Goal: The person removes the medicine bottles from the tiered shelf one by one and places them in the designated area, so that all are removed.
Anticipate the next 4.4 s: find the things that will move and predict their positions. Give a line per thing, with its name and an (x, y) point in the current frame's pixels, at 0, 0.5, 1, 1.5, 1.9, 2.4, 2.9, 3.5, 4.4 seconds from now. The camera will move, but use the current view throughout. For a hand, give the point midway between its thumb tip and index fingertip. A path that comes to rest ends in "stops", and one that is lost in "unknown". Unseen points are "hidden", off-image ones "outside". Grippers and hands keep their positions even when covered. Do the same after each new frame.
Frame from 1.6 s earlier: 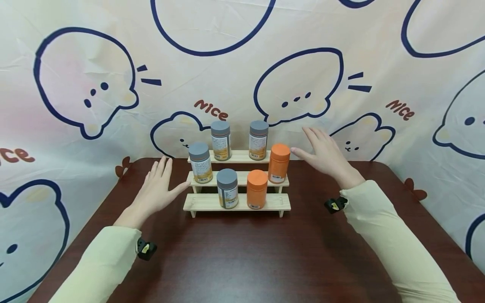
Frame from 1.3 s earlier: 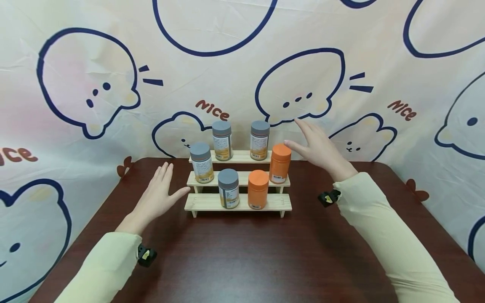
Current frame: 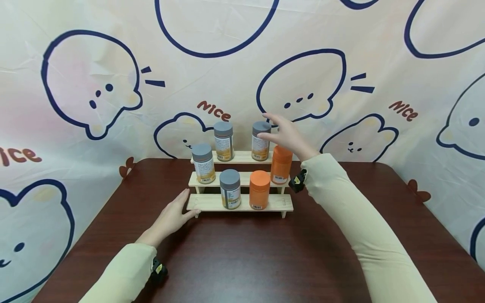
gray-capped medicine bottle: (261, 141) (261, 142) (261, 142) (261, 141) (261, 142) (261, 141) (271, 125) (299, 118) (314, 157)
right hand: (255, 124) (255, 127) (257, 128) (254, 129) (253, 130) (255, 128) (267, 113) (297, 104) (312, 147)

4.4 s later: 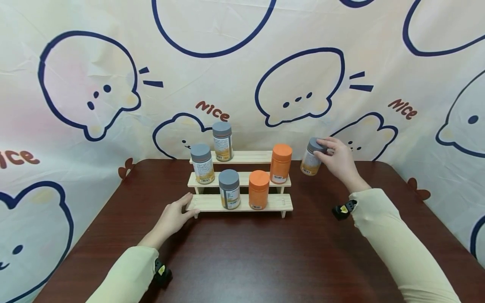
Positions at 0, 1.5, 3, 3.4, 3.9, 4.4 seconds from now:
gray-capped medicine bottle: (313, 157) (309, 178) stops
right hand: (311, 147) (306, 170) (305, 143) (292, 129) (269, 121) (249, 119)

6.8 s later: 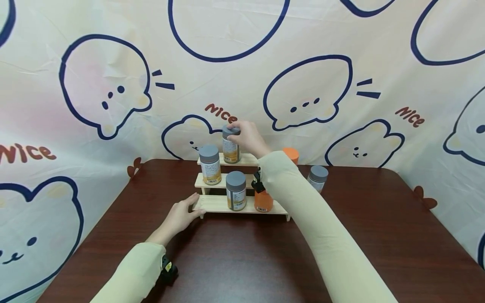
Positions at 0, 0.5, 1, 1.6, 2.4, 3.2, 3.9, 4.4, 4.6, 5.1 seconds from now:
gray-capped medicine bottle: (231, 144) (237, 132) (253, 123) (285, 122) (327, 133) (347, 158) (339, 182) stops
right hand: (222, 132) (230, 119) (248, 110) (283, 107) (328, 118) (345, 146) (336, 171) (335, 176) stops

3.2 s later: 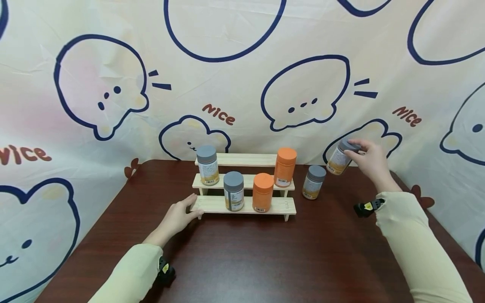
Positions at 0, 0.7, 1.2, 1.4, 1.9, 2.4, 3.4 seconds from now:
gray-capped medicine bottle: (343, 157) (335, 182) stops
right hand: (342, 145) (333, 171) (332, 175) (332, 176) (333, 176) (331, 174) (304, 151)

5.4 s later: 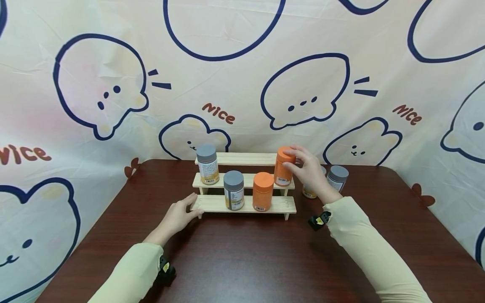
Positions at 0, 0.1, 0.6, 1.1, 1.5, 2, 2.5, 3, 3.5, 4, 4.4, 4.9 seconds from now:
orange medicine bottle: (284, 167) (284, 167) (285, 166) (296, 163) (308, 159) (329, 153) (347, 151) (360, 153) (369, 160) (361, 178) (357, 183) (357, 183)
right hand: (279, 157) (279, 157) (280, 157) (292, 154) (306, 149) (327, 142) (346, 138) (360, 140) (367, 148) (359, 166) (355, 171) (355, 172)

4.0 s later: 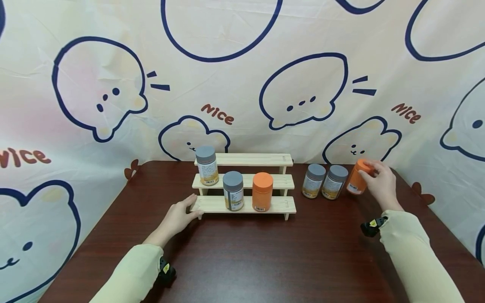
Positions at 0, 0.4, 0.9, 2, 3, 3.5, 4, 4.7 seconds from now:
right hand: (358, 165) (355, 170) (355, 171) (358, 155) (305, 132) (268, 133) (233, 138) (201, 152)

